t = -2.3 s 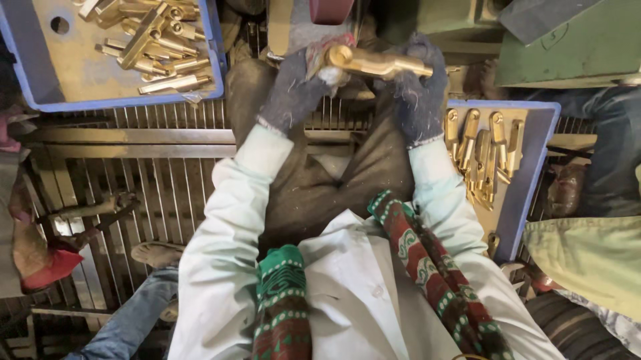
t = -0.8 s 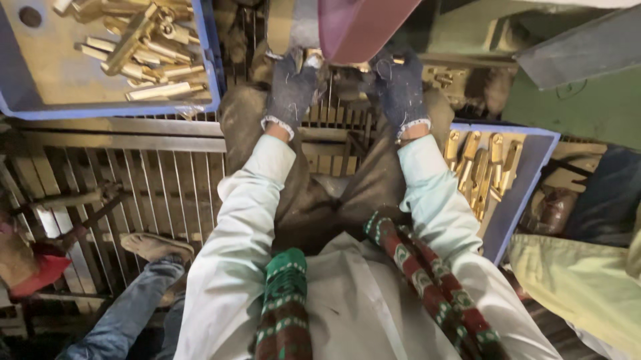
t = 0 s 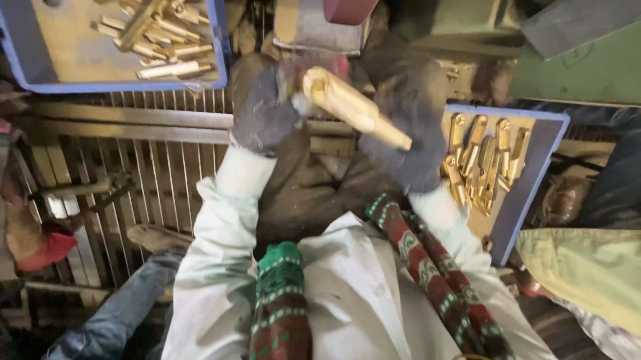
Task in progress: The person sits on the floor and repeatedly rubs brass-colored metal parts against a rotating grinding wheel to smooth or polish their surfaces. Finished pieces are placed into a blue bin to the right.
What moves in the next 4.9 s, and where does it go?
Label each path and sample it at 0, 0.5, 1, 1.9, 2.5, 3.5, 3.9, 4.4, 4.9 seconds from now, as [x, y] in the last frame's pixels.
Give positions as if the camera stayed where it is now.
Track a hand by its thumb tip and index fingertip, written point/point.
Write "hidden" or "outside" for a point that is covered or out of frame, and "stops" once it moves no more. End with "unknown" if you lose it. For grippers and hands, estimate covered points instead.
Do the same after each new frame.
brass rod with eye end: [353, 106] [359, 120] [354, 69] [333, 79] [335, 98] [332, 88] [334, 107] [297, 134] hidden
dirty cloth pad with red patch: [306, 70] [320, 101] [306, 64] [321, 59] [314, 60] [324, 61] [320, 67] [301, 103] [308, 101]
left hand: [311, 102]/[298, 75] [338, 139]/[341, 96] [320, 64]/[310, 63] [333, 63]/[342, 56] [319, 72]/[323, 57] [338, 67]/[347, 55] [330, 67]/[338, 65] [291, 90]/[309, 82] unknown
right hand: [368, 136]/[389, 110] [369, 161]/[387, 127] [382, 59]/[392, 46] [323, 132]/[326, 97] [339, 81]/[330, 79] [323, 142]/[335, 113] [331, 116]/[327, 107] [324, 175]/[325, 138] [427, 177]/[440, 173]

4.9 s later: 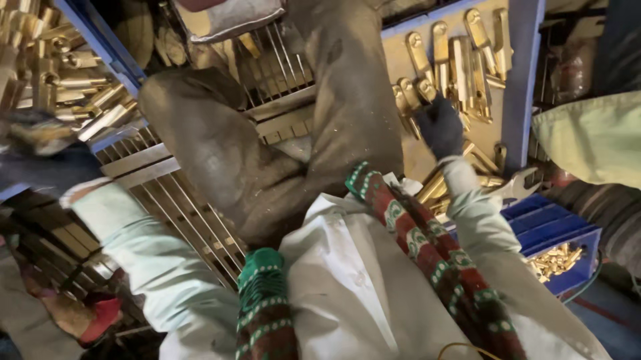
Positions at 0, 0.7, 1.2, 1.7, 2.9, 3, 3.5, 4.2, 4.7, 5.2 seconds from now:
brass rod with eye end: hidden hidden [308, 103] outside [232, 9] [231, 3] [240, 6] [270, 44] [261, 8] [267, 8]
dirty cloth pad with red patch: [242, 82] [252, 76] [240, 100] [202, 30] outside outside outside [193, 59] [203, 38] [213, 32]
right hand: [416, 111]/[430, 101] [440, 133]/[443, 125] [340, 124]/[343, 79] outside [249, 41]/[249, 32] [254, 40]/[255, 39] [252, 28]/[256, 30] [305, 57]/[310, 5] outside outside

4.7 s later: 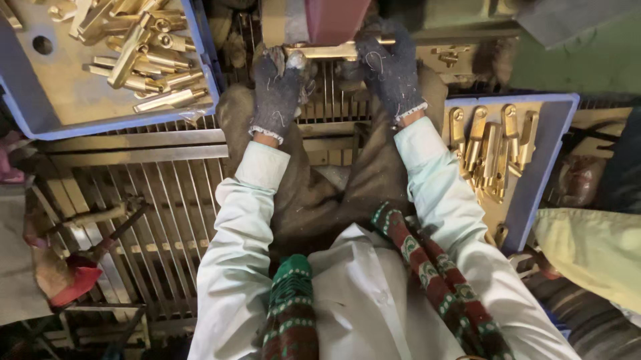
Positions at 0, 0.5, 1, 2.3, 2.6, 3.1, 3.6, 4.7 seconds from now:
brass rod with eye end: [335, 50] [341, 52] [375, 108] [360, 49] [357, 52] [352, 52] [361, 105] [365, 55]
dirty cloth pad with red patch: [280, 60] [288, 57] [313, 98] [306, 55] [302, 58] [295, 56] [297, 81] [301, 59]
left hand: [302, 61]/[300, 57] [308, 59]/[308, 58] [337, 122]/[329, 81] [323, 56]/[321, 54] [319, 54]/[314, 55] [314, 58]/[314, 57] [313, 106]/[310, 73] [322, 71]/[322, 62]
right hand: [367, 50]/[388, 22] [366, 42]/[379, 26] [396, 111]/[416, 73] [378, 45]/[393, 31] [377, 42]/[392, 28] [372, 48]/[394, 26] [377, 124]/[402, 98] [385, 69]/[398, 55]

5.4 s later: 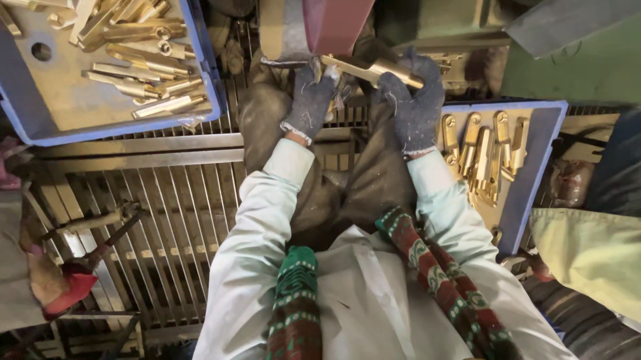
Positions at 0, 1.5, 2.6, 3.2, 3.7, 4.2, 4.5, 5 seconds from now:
brass rod with eye end: [373, 71] [333, 101] [333, 95] [332, 76] [227, 120] [137, 81] [80, 56] [80, 56]
dirty cloth pad with red patch: [320, 70] [309, 79] [317, 72] [309, 65] [192, 100] [189, 112] [227, 105] [311, 121]
left hand: [336, 67]/[336, 71] [316, 90]/[319, 73] [324, 82]/[332, 68] [329, 74]/[332, 68] [196, 98]/[210, 102] [149, 104]/[161, 91] [214, 96]/[221, 79] [307, 118]/[317, 110]
right hand: [385, 75]/[402, 60] [332, 123]/[324, 115] [323, 148]/[328, 118] [328, 98]/[322, 101] [384, 163]/[398, 140] [419, 165]/[421, 155] [434, 139]/[428, 136] [538, 140]/[548, 114]

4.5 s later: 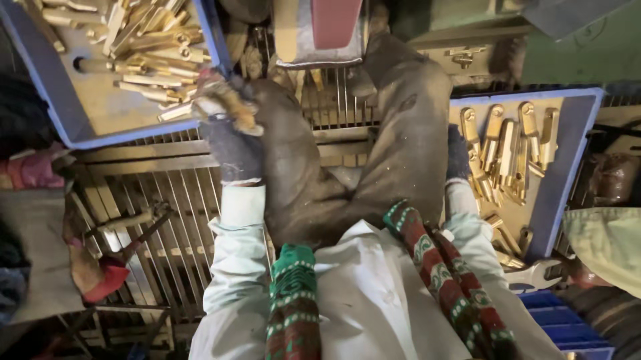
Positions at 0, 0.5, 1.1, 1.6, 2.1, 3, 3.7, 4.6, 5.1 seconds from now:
brass rod with eye end: hidden [531, 104] [358, 98] [336, 47] [351, 41] [313, 43] [312, 56] [339, 50] [341, 47]
dirty cloth pad with red patch: [225, 100] [306, 111] [299, 97] [283, 60] [290, 55] [272, 19] [254, 43] [287, 61] [288, 58]
left hand: [212, 91]/[220, 75] [301, 108]/[312, 100] [311, 120]/[309, 83] [304, 58]/[302, 53] [299, 51]/[313, 45] [290, 19]/[287, 15] [283, 51]/[276, 36] [303, 58]/[304, 61] [307, 55]/[308, 52]
right hand: [447, 129]/[440, 127] [548, 117]/[559, 88] [380, 108]/[391, 68] [356, 43]/[373, 26] [372, 55]/[384, 25] [321, 71]/[323, 74] [331, 90]/[336, 70] [365, 45]/[377, 28] [364, 38]/[389, 14]

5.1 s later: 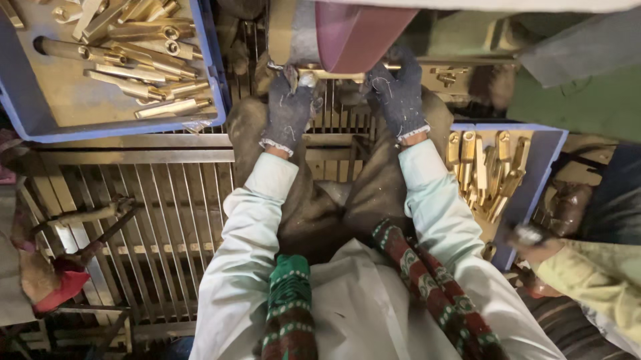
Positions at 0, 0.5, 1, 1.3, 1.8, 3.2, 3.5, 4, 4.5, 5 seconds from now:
brass rod with eye end: [347, 73] [382, 150] [379, 88] [367, 82] [364, 81] [361, 130] [357, 178] [343, 115] [342, 109] [352, 155]
dirty cloth pad with red patch: [293, 77] [317, 137] [326, 85] [320, 83] [312, 80] [293, 109] [311, 156] [327, 94] [318, 85] [333, 145]
left hand: [313, 76]/[314, 73] [335, 168]/[335, 122] [338, 91]/[341, 81] [335, 83]/[335, 80] [326, 86]/[323, 83] [316, 131]/[308, 105] [329, 193]/[328, 147] [340, 96]/[348, 89] [327, 90]/[332, 83] [356, 173]/[350, 133]
right hand: [371, 68]/[395, 47] [402, 172]/[424, 133] [402, 93]/[410, 77] [392, 87]/[402, 70] [387, 86]/[403, 64] [375, 161]/[390, 134] [360, 205]/[377, 167] [333, 159]/[336, 127] [347, 130]/[339, 119] [342, 192]/[342, 155]

